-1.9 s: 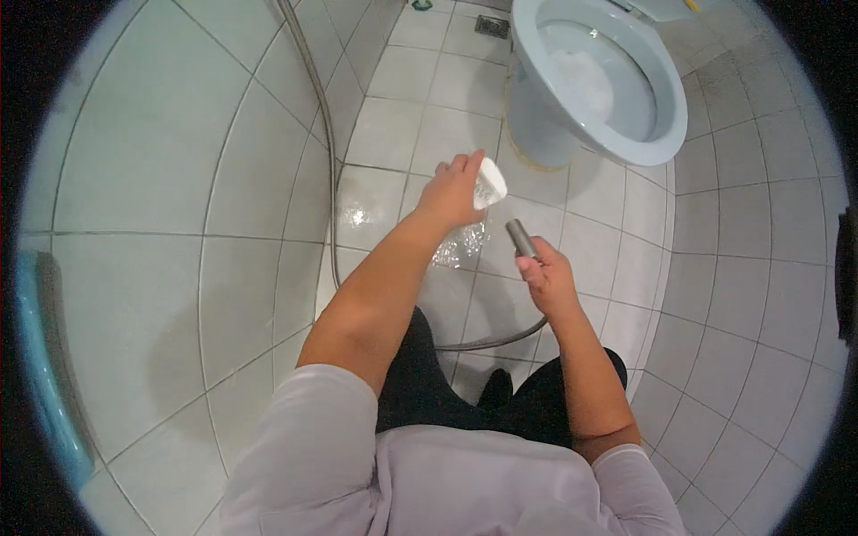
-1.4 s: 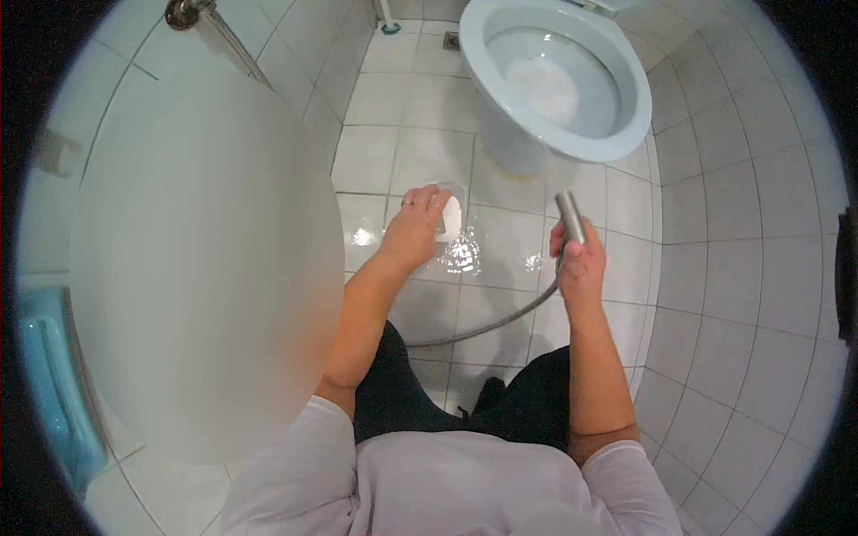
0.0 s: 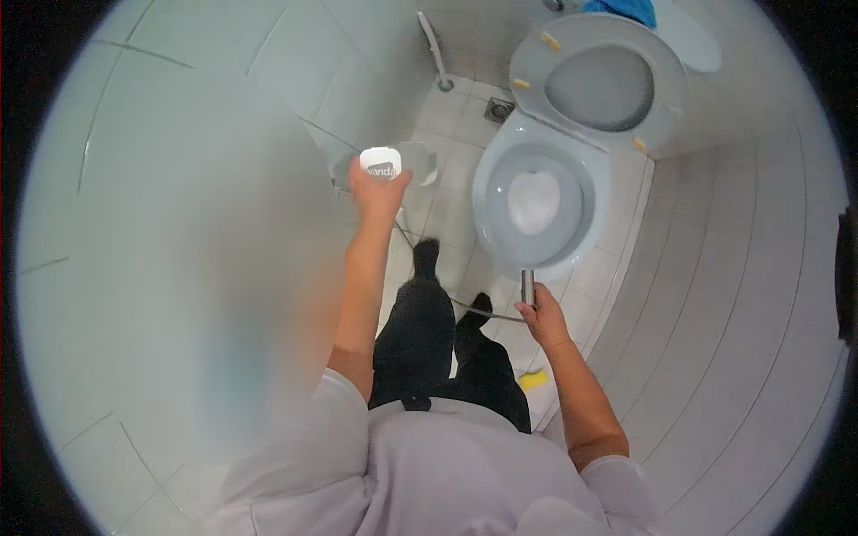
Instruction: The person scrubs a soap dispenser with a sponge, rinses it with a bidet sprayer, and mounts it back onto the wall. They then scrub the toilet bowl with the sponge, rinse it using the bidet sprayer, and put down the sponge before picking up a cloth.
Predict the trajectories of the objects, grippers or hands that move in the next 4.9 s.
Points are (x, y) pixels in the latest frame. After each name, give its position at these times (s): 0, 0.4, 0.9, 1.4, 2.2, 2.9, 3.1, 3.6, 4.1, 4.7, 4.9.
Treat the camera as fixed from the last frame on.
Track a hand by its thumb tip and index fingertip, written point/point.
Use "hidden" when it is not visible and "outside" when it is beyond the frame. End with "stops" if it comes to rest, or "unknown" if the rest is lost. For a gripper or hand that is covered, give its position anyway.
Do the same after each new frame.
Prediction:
clear soap dispenser with white lid: (391, 165) (420, 94) (430, 75) (431, 71) (432, 73) (432, 73) (432, 73) (437, 73) (436, 59) (437, 80) (437, 80)
metal bidet sprayer with hose: (528, 291) (499, 215) (473, 123) (478, 120) (482, 117) (485, 120) (486, 121) (482, 119) stops
white-handled toilet brush: (436, 54) (436, 54) (436, 54) (436, 54) (485, 54) (511, 56) (509, 48) (484, 58) (484, 58) (484, 58) (493, 83)
left hand: (405, 169)/(361, 153) (432, 102)/(397, 87) (440, 83)/(421, 74) (438, 78)/(420, 68) (484, 39)/(477, 37) (525, 51)/(519, 48) (513, 56)/(507, 47) (431, 73)/(439, 61) (455, 61)/(455, 43) (492, 102)/(504, 86) (502, 113)/(512, 107)
right hand: (511, 303)/(526, 286) (485, 223)/(499, 215) (460, 128)/(472, 125) (475, 121)/(482, 115) stops

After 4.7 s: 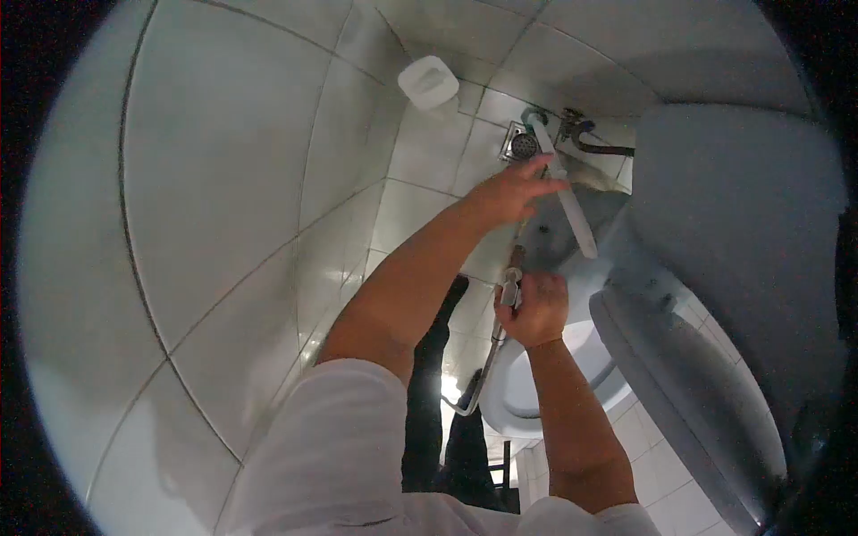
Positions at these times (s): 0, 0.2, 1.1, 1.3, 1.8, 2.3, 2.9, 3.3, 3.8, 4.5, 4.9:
metal bidet sprayer with hose: (511, 284) (511, 284) (515, 288) (502, 277) (571, 369) (602, 447) (610, 459) (611, 484) (612, 458) (606, 474) (605, 466)
white-handled toilet brush: (560, 181) (552, 191) (573, 111) (560, 121) hidden hidden hidden hidden hidden hidden hidden
chrome toilet flush lever: (815, 264) (815, 264) (815, 264) (815, 264) (706, 175) (693, 193) (677, 114) stops
left hand: (536, 202)/(566, 182) (545, 207)/(564, 196) (581, 128)/(568, 104) (521, 192)/(507, 168) (734, 172)/(703, 177) (709, 159)/(716, 172) (628, 240)/(614, 242) (431, 421)/(418, 406) outside/(404, 524) (452, 451)/(441, 435) (418, 443)/(409, 430)
right hand: (505, 289)/(520, 277) (506, 287)/(521, 276) (507, 290)/(522, 275) (503, 277)/(512, 262) (561, 381)/(574, 366) (592, 449)/(602, 441) (603, 457)/(610, 452) (607, 480)/(608, 476) (606, 459)/(613, 447) (602, 471)/(604, 467) (601, 463)/(602, 460)

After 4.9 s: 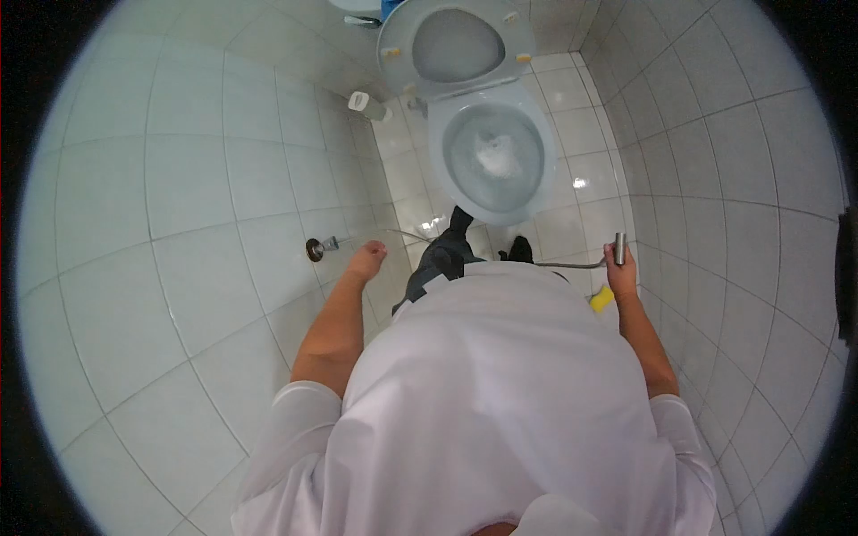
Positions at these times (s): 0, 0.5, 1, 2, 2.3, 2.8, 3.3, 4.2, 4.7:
metal bidet sprayer with hose: (619, 251) (629, 252) (624, 250) (627, 256) (630, 254) (641, 251) (647, 253) (620, 243) (629, 253)
right hand: (606, 243)/(610, 246) (613, 246)/(616, 249) (609, 244)/(613, 248) (613, 249)/(617, 253) (615, 248)/(618, 251) (631, 241)/(626, 244) (640, 239)/(629, 246) (602, 235)/(605, 242) (614, 243)/(617, 250)

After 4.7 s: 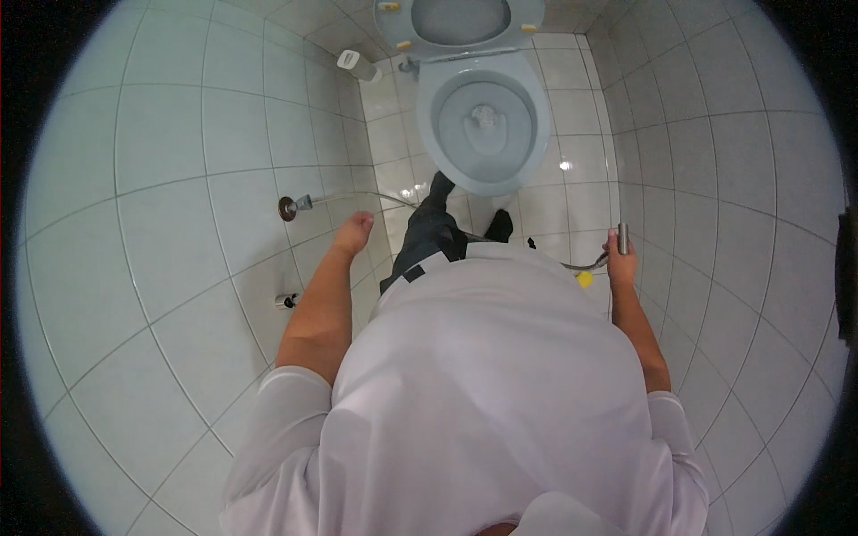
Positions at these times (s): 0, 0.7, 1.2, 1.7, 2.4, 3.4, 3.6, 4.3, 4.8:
metal bidet sprayer with hose: (623, 241) (531, 140) (432, 118) (487, 128) (554, 247) (472, 199) (463, 207) (446, 153) (442, 108)
yellow scrub sponge: (585, 279) (585, 279) (585, 279) (585, 279) (585, 279) (586, 271) (577, 253) (468, 116) (483, 155)
left hand: (372, 215)/(368, 213) (482, 193)/(480, 165) (455, 123)/(455, 128) (502, 171)/(495, 167) (557, 276)/(550, 269) (494, 217)/(485, 214) (490, 223)/(484, 221) (461, 167)/(454, 170) (441, 118)/(437, 101)
right hand: (609, 229)/(610, 237) (509, 126)/(509, 135) (483, 111)/(502, 105) (585, 385)/(586, 388) (599, 420)/(594, 427) (574, 270)/(590, 271) (573, 251)/(585, 249) (472, 114)/(471, 116) (478, 154)/(478, 139)

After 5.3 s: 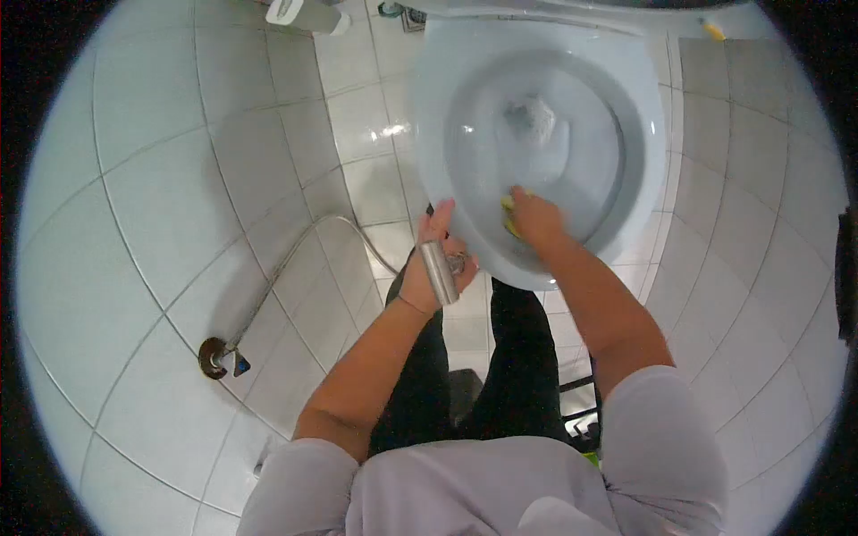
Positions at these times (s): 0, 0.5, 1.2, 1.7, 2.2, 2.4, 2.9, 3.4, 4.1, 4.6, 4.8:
metal bidet sprayer with hose: (441, 271) (444, 274) (433, 280) (418, 293) (414, 297) (424, 283) (539, 305) (552, 392) (604, 348) (608, 386) (582, 385)
yellow scrub sponge: (512, 214) (488, 185) (583, 163) (470, 182) (541, 74) (469, 179) (625, 297) (645, 394) (659, 422) (653, 428) (652, 419)
left hand: (472, 254)/(462, 247) (470, 258)/(459, 253) (461, 254)/(451, 252) (450, 264)/(439, 261) (454, 264)/(444, 259) (466, 271)/(457, 262) (538, 341)/(537, 300) (559, 440)/(542, 393) (612, 383)/(586, 354) (614, 409)/(586, 394) (588, 404)/(564, 383)
right hand: (508, 212)/(512, 197) (492, 193)/(490, 170) (590, 173)/(588, 162) (481, 185)/(474, 160) (530, 70)/(546, 66) (474, 172)/(467, 150) (629, 282)/(641, 261) (650, 380)/(675, 352) (663, 412)/(684, 393) (658, 420)/(676, 399) (656, 411)/(675, 392)

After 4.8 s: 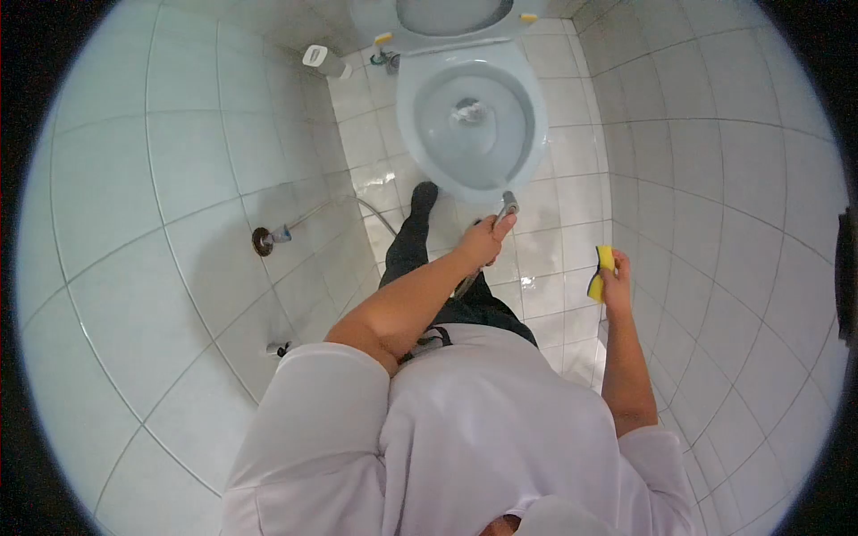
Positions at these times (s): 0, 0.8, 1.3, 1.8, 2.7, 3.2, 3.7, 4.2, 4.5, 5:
metal bidet sprayer with hose: (507, 209) (518, 222) (501, 113) (456, 179) (467, 238) (335, 231) (387, 264) (531, 369) (538, 357) (568, 403)
yellow scrub sponge: (601, 272) (598, 266) (600, 267) (601, 265) (600, 268) (572, 332) (588, 365) (570, 422) (519, 439) (508, 452)
left hand: (510, 211)/(501, 224) (525, 227)/(506, 236) (505, 123)/(489, 124) (466, 176)/(460, 194) (465, 252)/(457, 248) (336, 234)/(359, 240) (394, 271)/(401, 273) (526, 389)/(522, 357) (532, 375)/(531, 341) (560, 416)/(564, 391)
right hand: (604, 270)/(612, 248) (600, 262)/(607, 241) (604, 264)/(610, 240) (603, 264)/(612, 241) (602, 264)/(611, 245) (574, 331)/(588, 310) (591, 365)/(607, 347) (572, 422)/(587, 415) (521, 438)/(535, 436) (512, 452)/(522, 453)

